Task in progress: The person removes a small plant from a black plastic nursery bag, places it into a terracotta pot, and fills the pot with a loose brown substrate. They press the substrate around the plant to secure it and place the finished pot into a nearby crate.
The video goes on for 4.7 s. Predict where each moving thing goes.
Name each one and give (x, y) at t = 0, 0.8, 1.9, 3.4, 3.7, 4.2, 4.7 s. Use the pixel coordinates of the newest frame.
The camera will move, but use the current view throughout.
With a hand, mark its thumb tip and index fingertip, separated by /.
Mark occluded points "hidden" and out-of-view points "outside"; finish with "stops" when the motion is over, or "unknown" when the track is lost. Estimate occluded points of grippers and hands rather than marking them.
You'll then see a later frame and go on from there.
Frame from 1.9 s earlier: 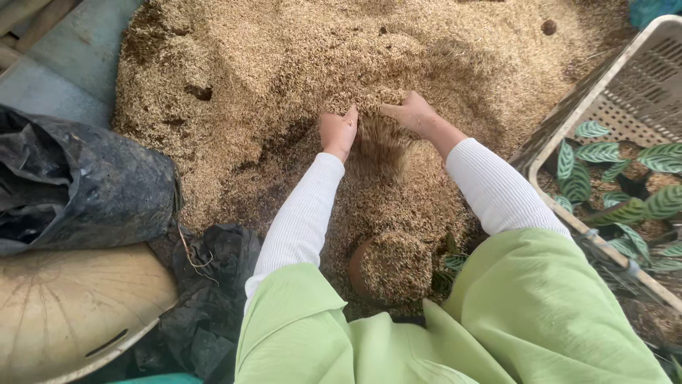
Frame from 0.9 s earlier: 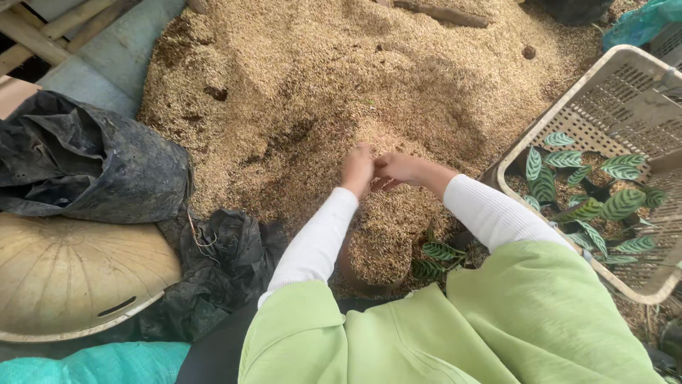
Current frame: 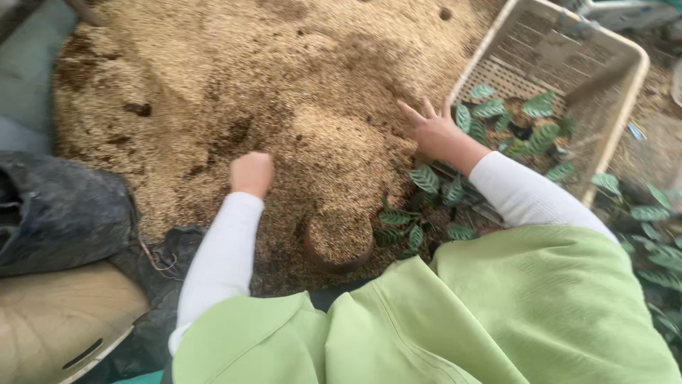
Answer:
small plant with striped leaves: (424, 208) (417, 204) (305, 151) (254, 156) (246, 156) (243, 150) (253, 156)
small black plastic nursery bag: (437, 226) (434, 225) (336, 188) (289, 134) (291, 133) (290, 137) (294, 139)
left hand: (261, 161)/(261, 164) (290, 234)/(277, 222) (344, 182)/(325, 162) (282, 139)/(304, 127) (283, 141)/(298, 126) (276, 145)/(297, 127) (271, 150)/(300, 125)
right hand: (414, 143)/(409, 131) (443, 222)/(446, 226) (355, 157)/(364, 162) (315, 137)/(314, 88) (314, 120)/(317, 103) (314, 125)/(317, 106) (316, 115)/(315, 104)

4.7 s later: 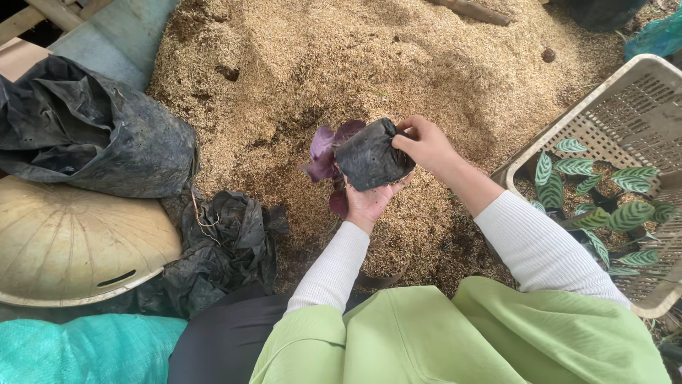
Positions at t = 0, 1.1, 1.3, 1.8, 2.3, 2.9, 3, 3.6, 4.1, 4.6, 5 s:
small plant with striped leaves: (328, 160) (327, 163) (327, 162) (328, 167) (333, 179) (369, 179) (364, 178) (351, 182) (351, 182) (351, 182) (361, 172)
small black plastic nursery bag: (374, 156) (385, 141) (393, 137) (387, 146) (427, 117) (427, 127) (424, 134) (382, 167) (7, 126) hidden hidden
left hand: (344, 159)/(376, 144) (347, 157)/(371, 144) (349, 156)/(366, 143) (350, 157)/(369, 146) (326, 182)/(340, 179) (377, 184)/(355, 180) (378, 184)/(355, 183) (378, 142)/(366, 130) (32, 146)/outside (129, 162)/(100, 169) (369, 195)/(362, 205)
right hand: (398, 139)/(398, 130) (416, 108)/(411, 97) (423, 105)/(415, 95) (415, 114)/(409, 107) (468, 88)/(454, 72) (456, 115)/(445, 99) (454, 114)/(448, 106) (395, 144)/(391, 132) (438, 157)/(433, 149) (429, 171)/(427, 166) (377, 217)/(383, 177)

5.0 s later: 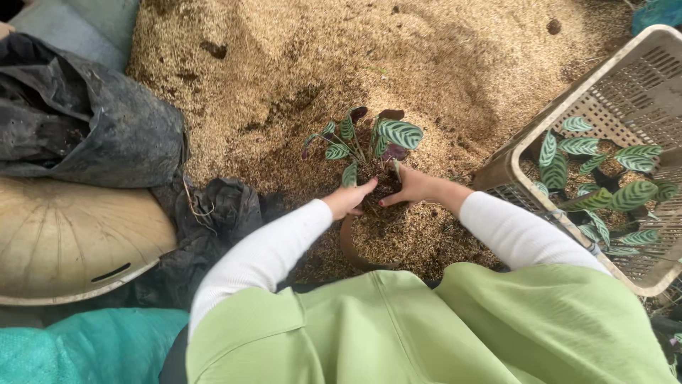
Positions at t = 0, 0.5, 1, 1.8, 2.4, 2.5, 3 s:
small plant with striped leaves: (371, 158) (388, 128) (391, 123) (387, 118) (380, 124) (381, 126) (380, 135)
left hand: (375, 181)/(367, 190) (384, 145)/(369, 133) (392, 144)/(379, 131) (389, 136)/(375, 132) (379, 139)/(366, 138) (379, 140)/(368, 139) (376, 146)/(370, 151)
right hand: (384, 203)/(389, 162) (404, 164)/(400, 134) (400, 147)/(402, 135) (402, 144)/(408, 114) (401, 153)/(397, 134) (402, 156)/(396, 137) (402, 162)/(398, 143)

